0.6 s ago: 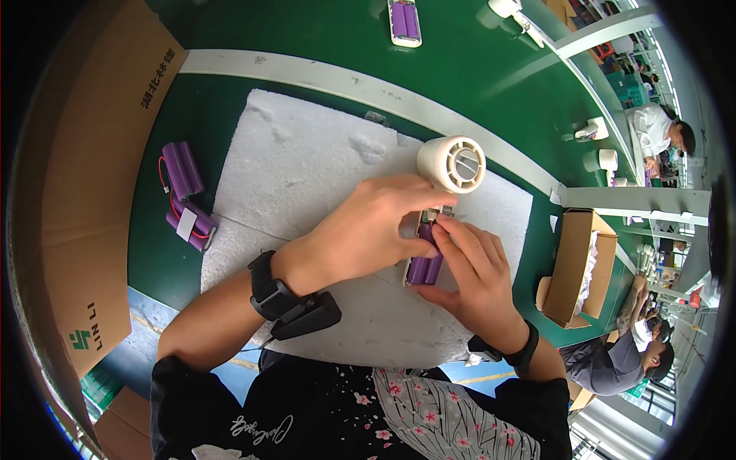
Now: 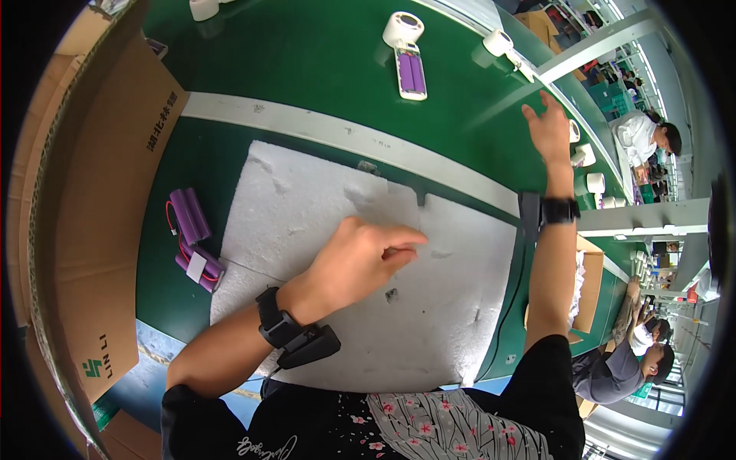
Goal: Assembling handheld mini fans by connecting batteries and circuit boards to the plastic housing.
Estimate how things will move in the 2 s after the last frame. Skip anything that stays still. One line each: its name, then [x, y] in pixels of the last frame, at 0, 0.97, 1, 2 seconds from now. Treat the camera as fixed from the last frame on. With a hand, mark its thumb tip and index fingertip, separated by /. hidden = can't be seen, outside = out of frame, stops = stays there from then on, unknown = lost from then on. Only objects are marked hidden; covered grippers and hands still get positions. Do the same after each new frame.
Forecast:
white fan housing with empty handle: hidden [511, 124] [506, 134] [422, 271]
left hand: [413, 254]/[424, 239] [408, 229]/[423, 219] [401, 219]/[414, 206] [183, 141]/[190, 119]
right hand: [525, 108]/[545, 92] [520, 108]/[534, 118] [514, 119]/[530, 130] [461, 268]/[466, 283]

